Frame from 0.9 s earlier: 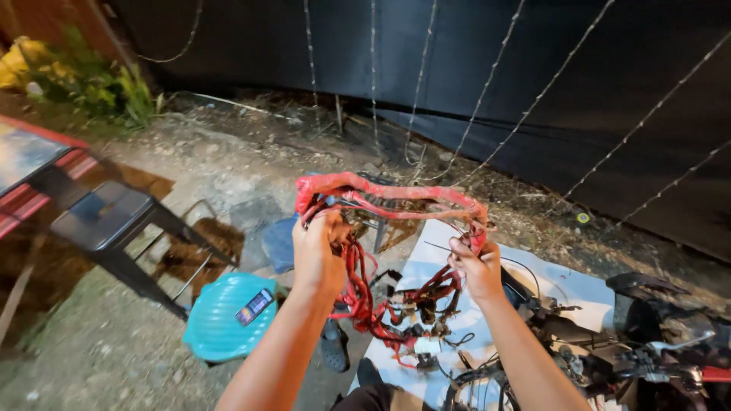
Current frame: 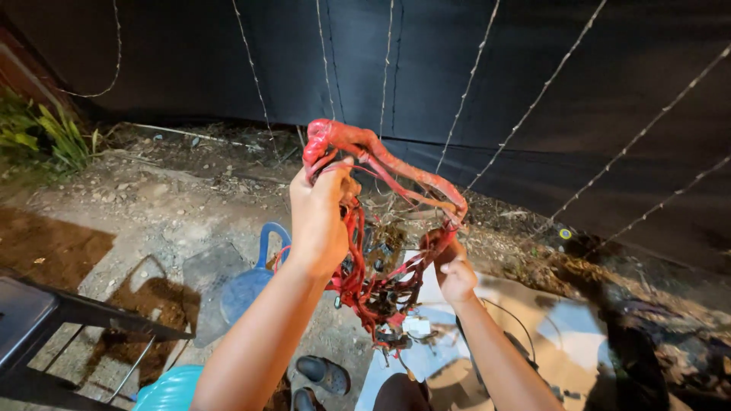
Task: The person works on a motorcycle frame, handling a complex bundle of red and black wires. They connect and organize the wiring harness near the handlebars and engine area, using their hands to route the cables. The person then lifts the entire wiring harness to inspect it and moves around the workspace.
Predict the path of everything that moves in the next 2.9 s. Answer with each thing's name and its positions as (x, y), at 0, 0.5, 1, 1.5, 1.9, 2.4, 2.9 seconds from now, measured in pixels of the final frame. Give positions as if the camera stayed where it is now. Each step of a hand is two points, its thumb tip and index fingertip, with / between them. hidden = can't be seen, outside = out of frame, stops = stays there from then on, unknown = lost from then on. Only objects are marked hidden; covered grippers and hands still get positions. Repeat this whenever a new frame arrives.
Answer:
red and black wiring harness: (383, 240) (398, 212) (354, 166) (326, 141) (265, 112) (244, 108) (236, 115)
left hand: (342, 163)/(343, 162) (384, 134)/(383, 137) (303, 104)/(302, 116) (254, 114)/(254, 126) (202, 121)/(204, 129) (214, 128)/(219, 131) (214, 119)/(218, 130)
right hand: (444, 265)/(432, 238) (409, 259)/(402, 255) (394, 183)/(390, 191) (376, 120)/(375, 127) (315, 72)/(314, 82) (272, 70)/(273, 81) (260, 84)/(260, 93)

